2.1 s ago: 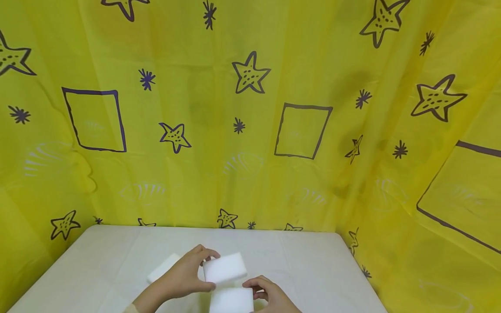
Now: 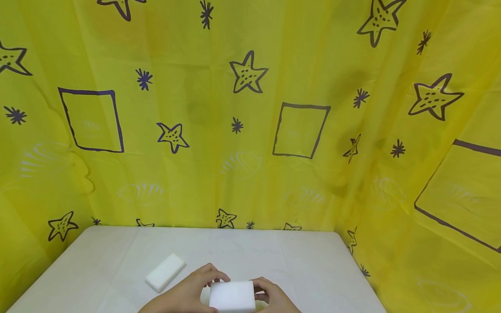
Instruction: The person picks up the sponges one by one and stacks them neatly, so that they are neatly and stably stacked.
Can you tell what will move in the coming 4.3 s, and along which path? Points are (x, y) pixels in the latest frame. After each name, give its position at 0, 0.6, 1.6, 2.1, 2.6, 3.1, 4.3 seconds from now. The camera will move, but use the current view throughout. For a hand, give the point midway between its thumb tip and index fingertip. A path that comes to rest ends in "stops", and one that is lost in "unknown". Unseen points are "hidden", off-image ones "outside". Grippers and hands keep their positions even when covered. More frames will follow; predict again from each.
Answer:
left hand: (227, 300) (227, 302) (229, 302) (219, 287) (178, 263) (163, 271) (165, 278)

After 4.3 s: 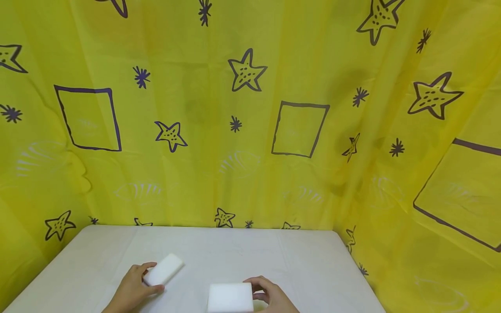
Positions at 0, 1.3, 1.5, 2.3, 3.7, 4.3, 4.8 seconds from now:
white rectangular sponge: (164, 271) (171, 265) (174, 264) (187, 263) (207, 277) (216, 284) (222, 289)
left hand: (163, 277) (171, 272) (174, 271) (186, 269) (205, 283) (213, 289) (219, 293)

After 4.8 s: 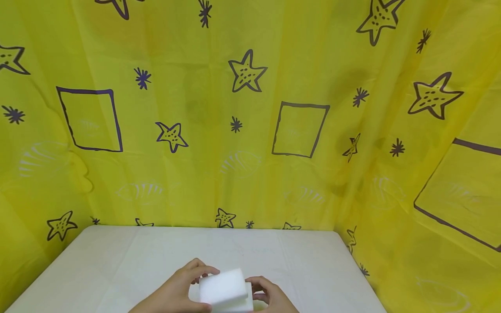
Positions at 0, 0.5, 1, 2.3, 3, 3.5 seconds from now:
white rectangular sponge: (222, 288) (227, 291) (231, 293) stops

